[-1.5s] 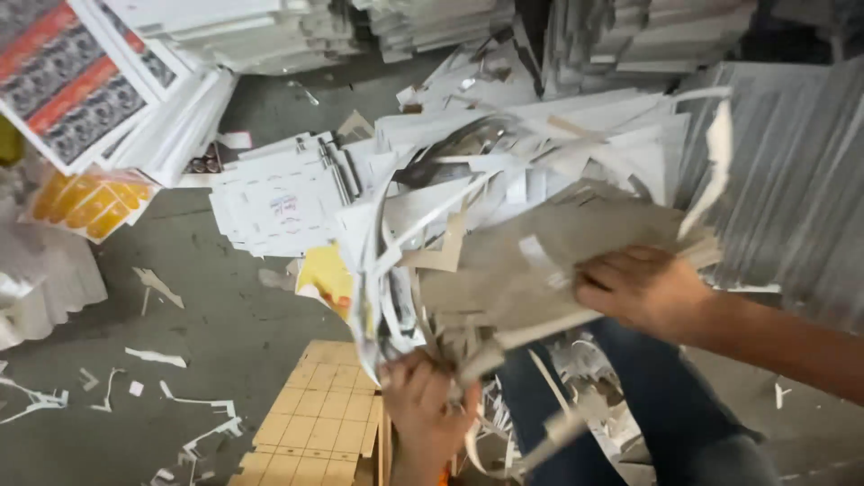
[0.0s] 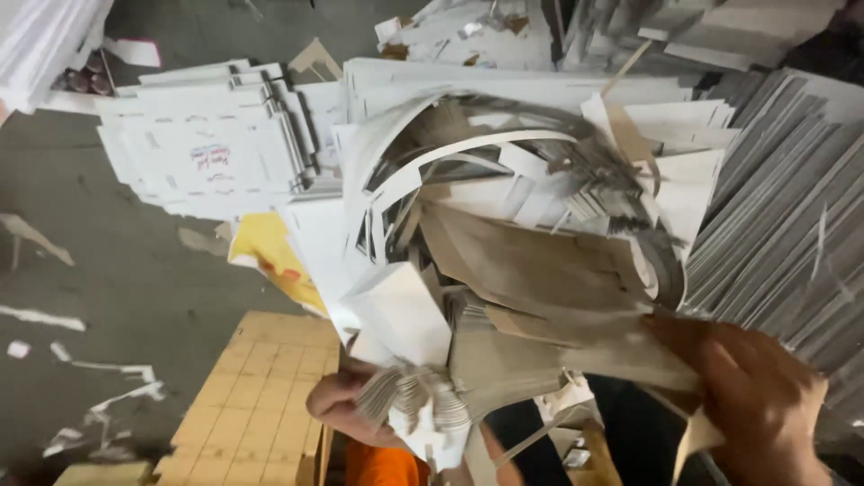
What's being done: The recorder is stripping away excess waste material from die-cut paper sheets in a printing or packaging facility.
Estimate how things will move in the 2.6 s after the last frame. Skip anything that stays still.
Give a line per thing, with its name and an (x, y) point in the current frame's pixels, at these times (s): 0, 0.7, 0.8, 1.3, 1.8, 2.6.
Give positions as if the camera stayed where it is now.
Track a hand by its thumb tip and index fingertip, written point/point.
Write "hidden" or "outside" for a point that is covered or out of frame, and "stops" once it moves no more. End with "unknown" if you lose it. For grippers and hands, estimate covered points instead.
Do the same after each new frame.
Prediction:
stack of brown die-cut sheets with white trim: (540, 297) (537, 334) (544, 350) (562, 359) (552, 362) (518, 371)
left hand: (456, 361)/(408, 353) outside outside (466, 473)/(465, 473) (480, 457)/(473, 450) outside
right hand: (656, 363)/(673, 333) (603, 446)/(592, 417) (609, 457)/(596, 431) (615, 453)/(611, 441) (608, 456)/(611, 437) (587, 458)/(596, 437)

